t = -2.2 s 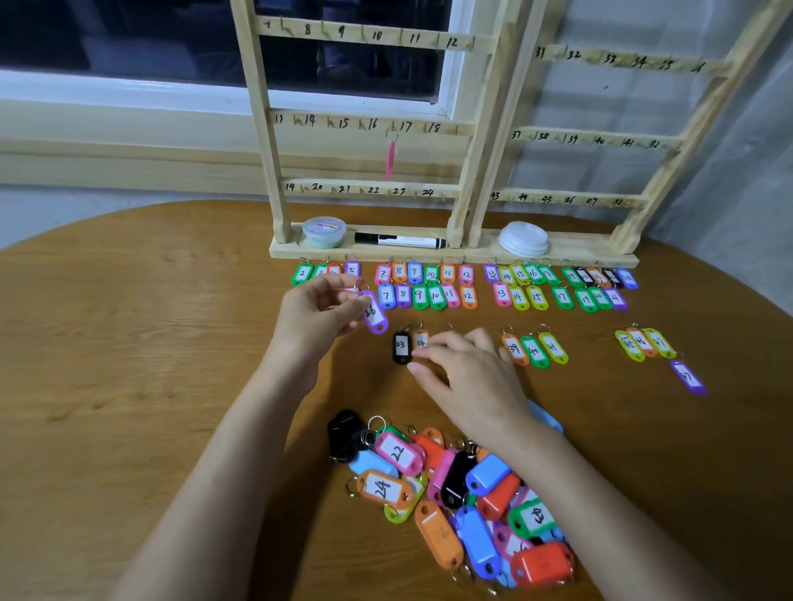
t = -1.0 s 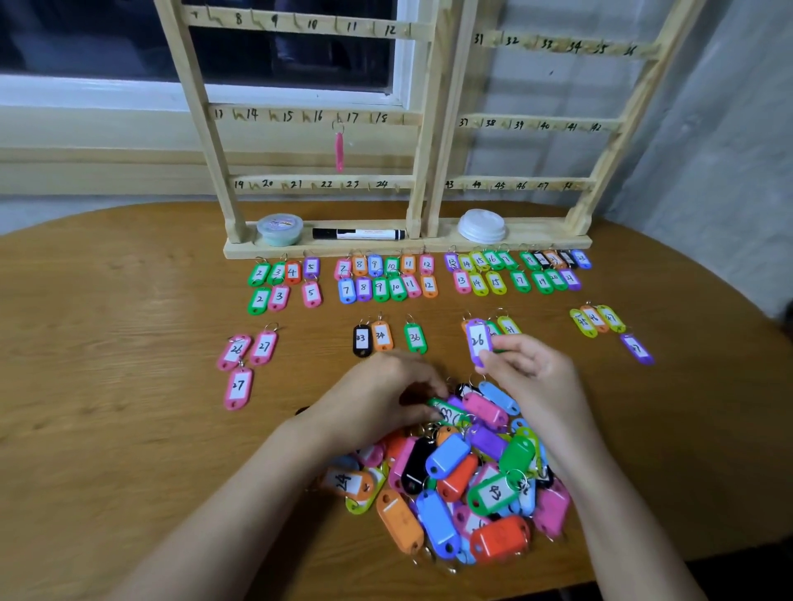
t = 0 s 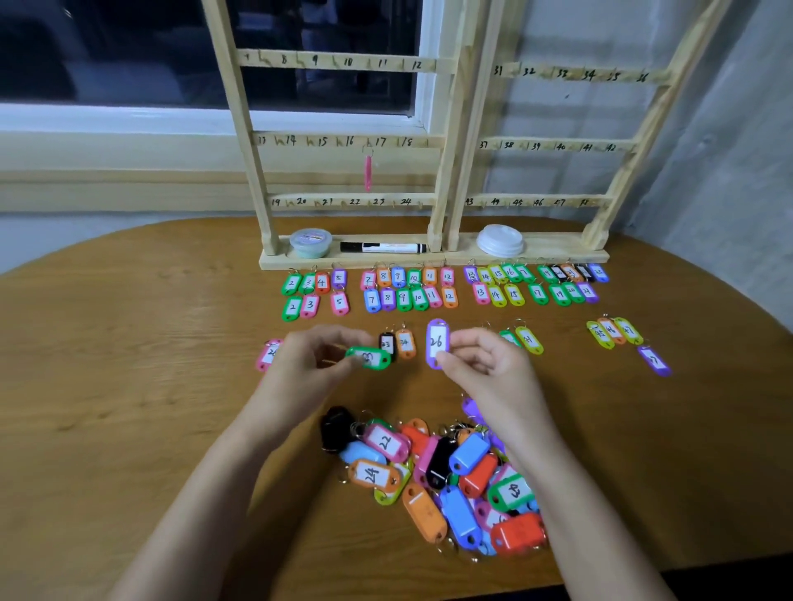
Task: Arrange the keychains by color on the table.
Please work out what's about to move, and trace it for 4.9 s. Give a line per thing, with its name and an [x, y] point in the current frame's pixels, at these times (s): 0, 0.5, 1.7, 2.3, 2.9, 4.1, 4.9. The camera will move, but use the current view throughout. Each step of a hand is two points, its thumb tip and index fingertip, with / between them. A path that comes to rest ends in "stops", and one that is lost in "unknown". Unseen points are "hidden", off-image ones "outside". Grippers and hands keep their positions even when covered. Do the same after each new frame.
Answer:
purple keychain numbered 26: [437, 343] [270, 384] hidden [271, 386] stops
green keychain numbered 33: [368, 358] [206, 403] [304, 376] [473, 357] [478, 351] [389, 378] [391, 375]
pink keychain numbered 22: [387, 442] [387, 442] [387, 442] [387, 442] [388, 398] [362, 373] [469, 365]
left hand: [362, 358]/[374, 342] [190, 399]/[191, 372] [288, 373]/[288, 341] [374, 411]/[381, 395] [389, 401]/[381, 400] [354, 366]/[355, 360] [397, 444]/[402, 415]
right hand: [436, 356]/[440, 348] [271, 382]/[277, 377] [338, 372]/[328, 372] [489, 371]/[490, 364] [494, 360]/[495, 353] [409, 372]/[394, 373] [472, 375]/[470, 367]

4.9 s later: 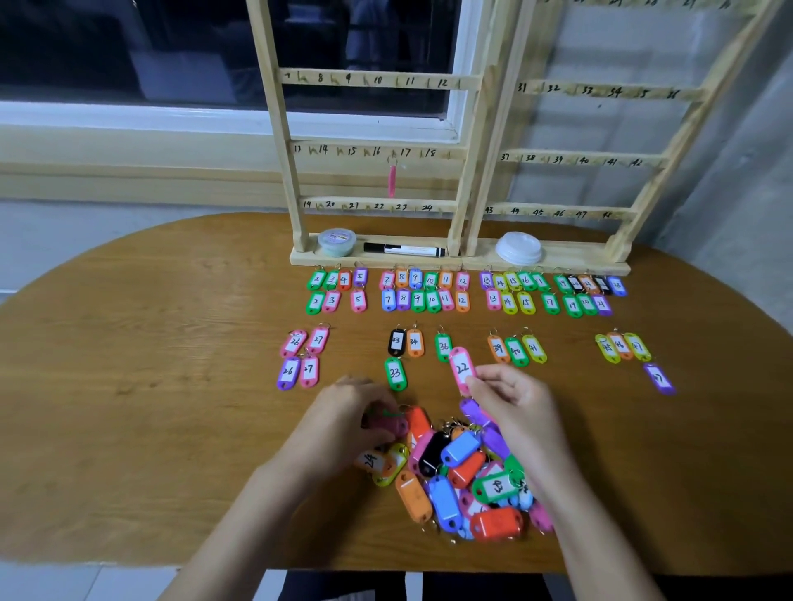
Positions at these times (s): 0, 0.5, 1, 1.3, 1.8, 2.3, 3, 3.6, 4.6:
pink keychain numbered 22: [462, 369] [482, 363] [542, 336] [624, 293] [615, 305] stops
pink keychain numbered 18: [389, 424] [430, 380] [469, 338] [507, 339] [512, 340] [510, 345] [577, 381] [581, 386] [569, 356]
light blue keychain numbered 34: [513, 407] [513, 407] [513, 407] [513, 407] [513, 407] [513, 407] [515, 407] [515, 408] [493, 370]
left hand: [394, 434]/[401, 408] [407, 374]/[402, 383] [464, 338]/[471, 313] [498, 330]/[502, 321] [502, 330]/[506, 321] [490, 335]/[497, 327] [505, 407]/[521, 391] [503, 410]/[517, 407] [504, 357]/[508, 355]
right hand: [466, 379]/[464, 371] [482, 373]/[484, 364] [543, 344]/[542, 345] [625, 300]/[625, 297] [621, 303]/[621, 302] [528, 341]/[522, 340] [577, 390]/[577, 375] [577, 394]/[583, 379] [570, 361]/[570, 354]

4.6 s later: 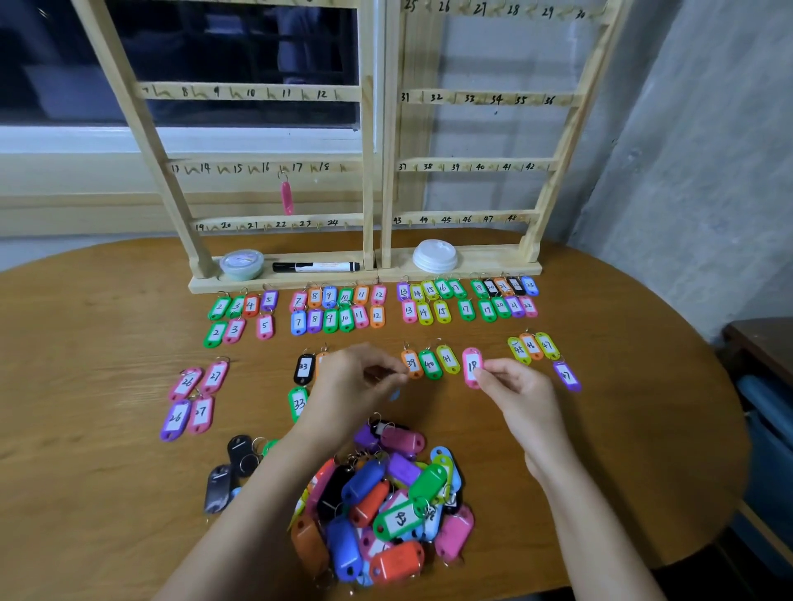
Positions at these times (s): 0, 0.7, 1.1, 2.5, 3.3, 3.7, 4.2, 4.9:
pink keychain numbered 18: [472, 367] [476, 275] [464, 284] [452, 290] stops
light blue keychain numbered 34: [395, 392] [386, 354] [379, 350] [463, 383] [441, 376] [369, 361] [314, 401] [309, 404]
pink keychain numbered 35: [401, 440] [401, 440] [401, 440] [403, 432] [313, 394] [267, 374] [254, 390] [275, 390]
left hand: [407, 376]/[407, 374] [384, 351]/[388, 336] [374, 340]/[377, 333] [410, 440]/[414, 423] [348, 374]/[347, 376] [273, 373]/[269, 356] [258, 383]/[258, 375] [284, 393]/[287, 391]
right hand: [476, 371]/[474, 364] [483, 270]/[480, 269] [473, 272]/[472, 275] [461, 392]/[461, 382] [446, 382]/[441, 381] [375, 365]/[377, 361] [319, 391]/[326, 379] [326, 394]/[332, 381]

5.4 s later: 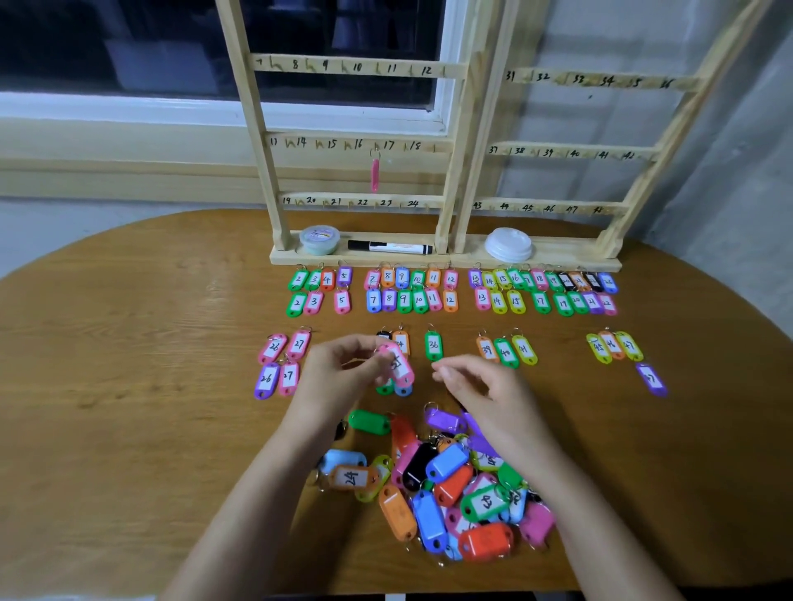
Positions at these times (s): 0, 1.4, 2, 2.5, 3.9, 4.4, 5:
pink keychain numbered 35: [396, 363] [470, 357] [416, 344] stops
purple keychain numbered 32: [445, 421] hidden [367, 372] [415, 381] [363, 336] [362, 348] [362, 348]
green keychain numbered 18: [368, 423] [368, 423] [368, 423] [368, 423] [303, 390] [296, 385] [347, 433]
left hand: [388, 355]/[396, 351] [434, 382]/[421, 392] [363, 367]/[362, 344] [407, 374]/[409, 364] [305, 386]/[308, 359] [292, 380]/[290, 350] [338, 423]/[337, 402]
right hand: [439, 367]/[428, 366] [476, 366]/[478, 360] [418, 339]/[425, 329] [417, 389]/[417, 382] [366, 332]/[370, 325] [372, 317]/[381, 305] [376, 418]/[368, 402]

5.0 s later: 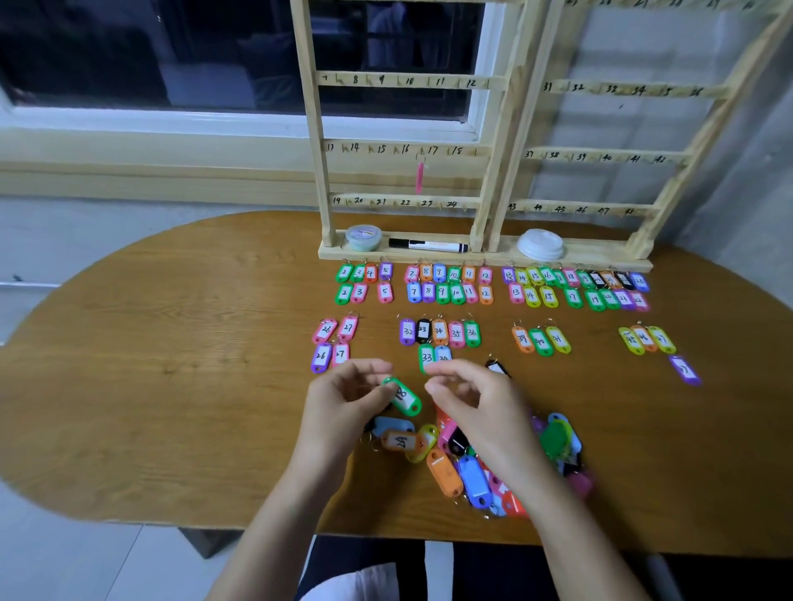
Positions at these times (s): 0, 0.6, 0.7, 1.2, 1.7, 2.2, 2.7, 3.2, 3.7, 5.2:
green keychain numbered 18: [401, 397] [454, 381] [455, 383] [457, 385] [459, 386] [469, 379] [542, 305] [594, 296] [589, 295] hidden
black keychain: [379, 394] [378, 393] [379, 395] [382, 407] [379, 407] [409, 368] [440, 328] [458, 322] [468, 327] [466, 329]
orange keychain numbered 24: [400, 441] [400, 441] [400, 441] [397, 452] [400, 460] [400, 460] [400, 460] hidden hidden hidden
left hand: [393, 389]/[392, 371] [366, 389]/[380, 375] [373, 394]/[388, 375] [384, 405]/[394, 392] [379, 415]/[395, 387] [416, 366]/[409, 363] [445, 325]/[444, 303] [463, 316]/[467, 306] [473, 320]/[478, 309] [468, 323]/[476, 308]
right hand: [428, 384]/[420, 371] [461, 384]/[461, 375] [462, 384]/[462, 376] [463, 387]/[463, 377] [465, 387]/[465, 377] [476, 380]/[477, 372] [547, 308]/[548, 302] [603, 293]/[599, 291] [595, 289]/[592, 286] [527, 281]/[529, 278]

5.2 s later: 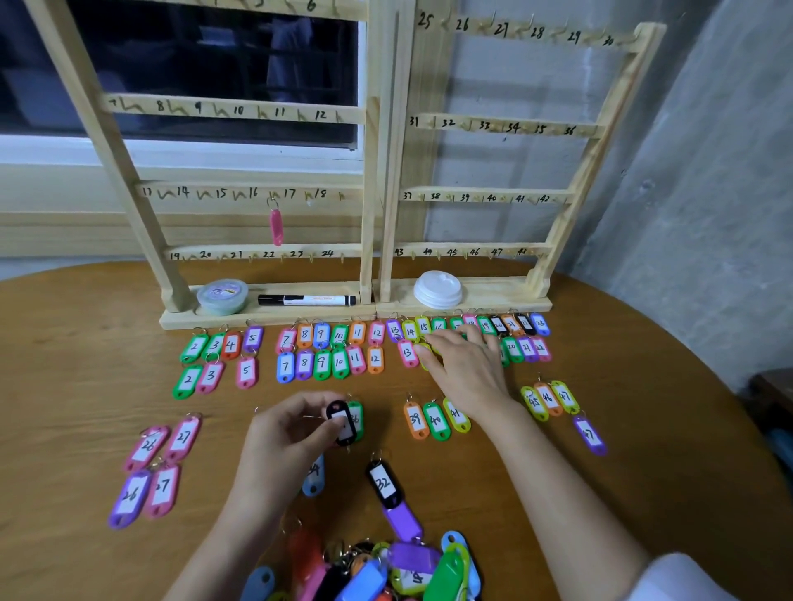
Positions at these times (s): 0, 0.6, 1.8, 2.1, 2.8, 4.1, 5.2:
black keychain: [341, 423] [340, 423] [350, 407] hidden hidden [324, 384] [320, 387]
left hand: [338, 421]/[345, 402] [340, 421]/[345, 403] [348, 402]/[355, 388] [373, 354]/[398, 333] [362, 360]/[395, 341] [323, 381]/[346, 365] [321, 382]/[342, 366]
right hand: [418, 344]/[424, 333] [433, 373]/[435, 358] [408, 373]/[408, 353] [433, 359]/[429, 344] [423, 366]/[417, 355] [427, 332]/[426, 323] [435, 333]/[442, 324]

